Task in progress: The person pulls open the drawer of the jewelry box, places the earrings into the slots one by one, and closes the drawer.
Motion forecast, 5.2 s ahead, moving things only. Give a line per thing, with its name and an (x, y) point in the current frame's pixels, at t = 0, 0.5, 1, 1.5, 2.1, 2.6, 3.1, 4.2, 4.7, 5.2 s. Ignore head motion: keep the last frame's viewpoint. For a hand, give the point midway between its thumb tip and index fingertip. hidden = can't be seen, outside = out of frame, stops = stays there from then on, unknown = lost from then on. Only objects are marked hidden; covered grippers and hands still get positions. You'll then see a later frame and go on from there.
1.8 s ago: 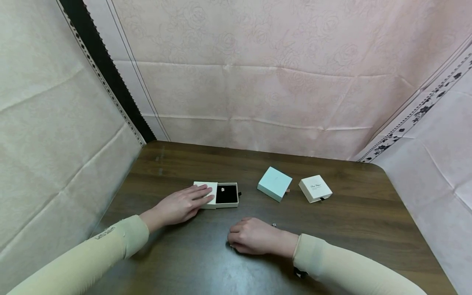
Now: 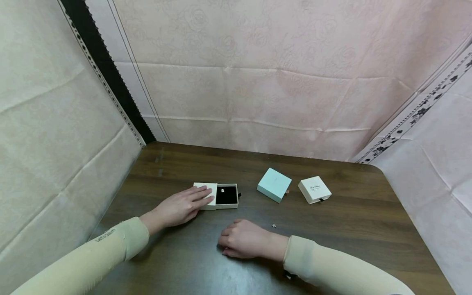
right hand: (224, 249) (227, 244) (233, 238) (234, 223) (231, 190) stops

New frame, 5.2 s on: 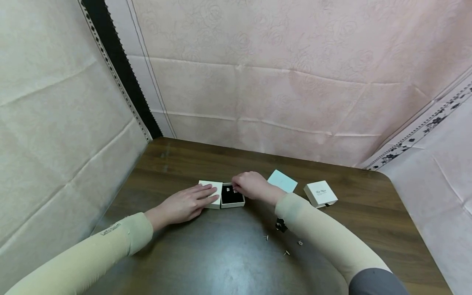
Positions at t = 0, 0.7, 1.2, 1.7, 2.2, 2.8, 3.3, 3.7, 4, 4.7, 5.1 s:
white jewelry box with drawer: (221, 195) (221, 195) (221, 195) (221, 194) (220, 195) (219, 195) (215, 195) (212, 194) (210, 194) (211, 198) (211, 198)
left hand: (209, 204) (209, 204) (209, 204) (209, 203) (209, 203) (209, 203) (209, 204) (209, 204) (209, 204) (218, 199) (246, 193)
right hand: (233, 189) (234, 189) (245, 190) (244, 193) (244, 198) (240, 199) (231, 199) (223, 198) (222, 198) (262, 197) (293, 199)

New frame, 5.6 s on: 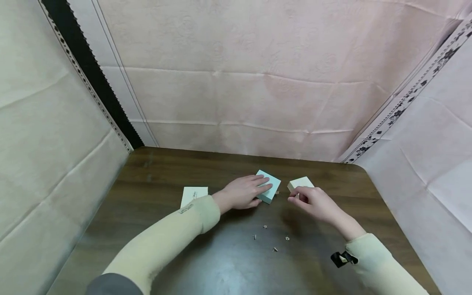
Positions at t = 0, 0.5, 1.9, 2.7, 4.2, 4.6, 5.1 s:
light blue jewelry box with drawer: (267, 185) (267, 185) (247, 193) (239, 198) (237, 198) (238, 197) (242, 199)
left hand: (265, 193) (273, 192) (256, 203) (249, 207) stops
right hand: (288, 201) (285, 203) (265, 198) (253, 203) (250, 202) (252, 202) (262, 201)

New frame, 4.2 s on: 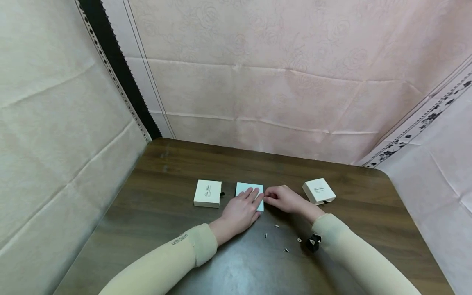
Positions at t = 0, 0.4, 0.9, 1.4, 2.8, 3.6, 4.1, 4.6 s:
light blue jewelry box with drawer: (250, 196) (250, 194) (255, 197) (259, 197) stops
right hand: (262, 201) (265, 200) (275, 200) (283, 201) (289, 199) (271, 229) (266, 235) (266, 236)

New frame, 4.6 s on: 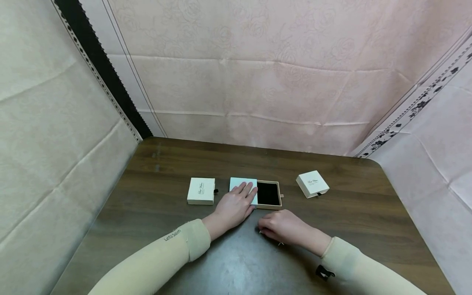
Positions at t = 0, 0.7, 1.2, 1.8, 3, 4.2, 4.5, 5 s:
small stud earring: (260, 232) (269, 194) (262, 192) stops
right hand: (260, 231) (269, 196) (262, 192) (261, 192) (260, 192) (276, 205) (275, 213) (271, 218)

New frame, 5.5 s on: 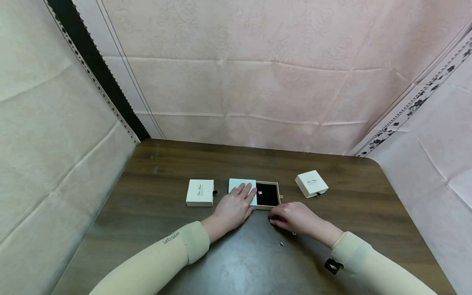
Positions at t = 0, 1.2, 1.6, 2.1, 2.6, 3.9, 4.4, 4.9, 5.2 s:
small stud earring: (271, 221) (271, 215) (274, 204) (274, 193) (271, 194) stops
right hand: (270, 220) (270, 216) (272, 206) (272, 194) (270, 194) (269, 191) (268, 191) (274, 191) (280, 191)

